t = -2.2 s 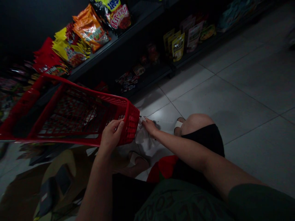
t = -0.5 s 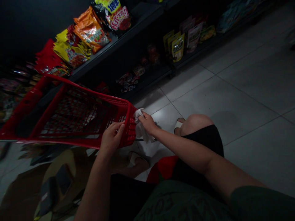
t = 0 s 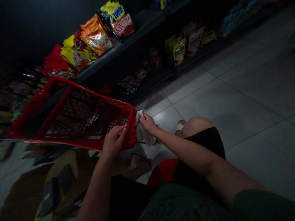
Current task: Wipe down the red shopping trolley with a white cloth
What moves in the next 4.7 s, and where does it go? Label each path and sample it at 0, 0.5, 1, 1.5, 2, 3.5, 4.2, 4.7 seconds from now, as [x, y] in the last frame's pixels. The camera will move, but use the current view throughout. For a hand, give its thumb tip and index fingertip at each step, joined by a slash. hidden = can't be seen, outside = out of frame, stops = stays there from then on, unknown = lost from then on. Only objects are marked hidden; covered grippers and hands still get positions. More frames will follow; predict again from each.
red shopping trolley: [81, 117] [80, 116] [81, 118] [76, 117] [80, 122] [73, 143] [82, 124] [100, 110]
white cloth: [144, 128] [146, 130] [149, 131] [146, 132] [140, 118] [117, 137] [122, 153] [122, 129]
left hand: [125, 130]/[128, 127] [125, 131]/[128, 128] [125, 132]/[127, 129] [126, 134]/[127, 130] [123, 146]/[125, 139] [118, 180]/[123, 175] [103, 159]/[111, 155] [104, 134]/[117, 132]
right hand: [140, 118]/[137, 117] [143, 118]/[140, 119] [145, 118]/[143, 119] [143, 123]/[142, 123] [137, 120]/[134, 121] [118, 145]/[116, 149] [123, 152]/[119, 159] [117, 103]/[114, 97]

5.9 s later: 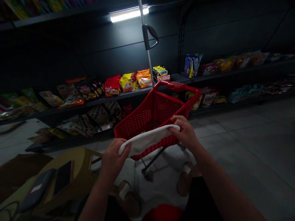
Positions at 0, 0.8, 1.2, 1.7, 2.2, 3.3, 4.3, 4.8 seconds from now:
red shopping trolley: [156, 120] [149, 119] [148, 123] [146, 123] [142, 122] [139, 124] [138, 124] [141, 127]
white cloth: [147, 139] [157, 116] [147, 136] [165, 116] [170, 112] [141, 151] [157, 122] [164, 121]
left hand: [129, 144]/[127, 147] [132, 135]/[132, 142] [133, 143]/[132, 149] [139, 141]/[140, 143] [142, 135]/[145, 139] [140, 140]/[140, 151] [140, 139]/[140, 148] [146, 148]/[144, 155]
right hand: [169, 128]/[173, 131] [158, 118]/[154, 116] [151, 135]/[145, 134] [166, 119]/[163, 117] [173, 110]/[169, 105] [145, 150]/[143, 150] [159, 126]/[155, 122] [165, 120]/[165, 116]

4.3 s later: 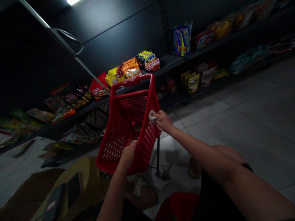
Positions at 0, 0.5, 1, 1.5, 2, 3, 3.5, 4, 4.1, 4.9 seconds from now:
white cloth: [153, 117] [161, 114] [165, 119] [148, 137] [152, 136] [144, 150] [148, 146] [148, 138] [154, 130] [152, 128]
left hand: [136, 141]/[139, 150] [144, 150]/[145, 156] [141, 148]/[143, 151] [142, 134]/[143, 127] [139, 134]/[140, 130] [139, 139]/[138, 134] [138, 139]/[137, 134] [139, 139]/[139, 134] [140, 139]/[139, 134] [139, 141]/[139, 136]
right hand: [155, 121]/[150, 117] [161, 113]/[160, 108] [166, 116]/[163, 112] [152, 138]/[148, 132] [152, 136]/[150, 127] [147, 148]/[142, 145] [147, 149]/[142, 144] [151, 138]/[146, 137] [154, 132]/[150, 127] [155, 133]/[150, 126]

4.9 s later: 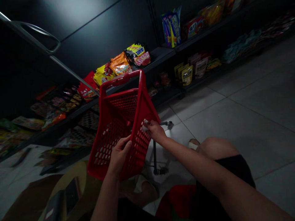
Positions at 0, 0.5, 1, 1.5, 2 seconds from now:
white cloth: [145, 126] [146, 133] [141, 132] [148, 136] [150, 138]
right hand: [148, 131]/[143, 124] [148, 131]/[142, 130] [145, 133]/[139, 130] [149, 135]/[143, 131] [146, 133]/[142, 131]

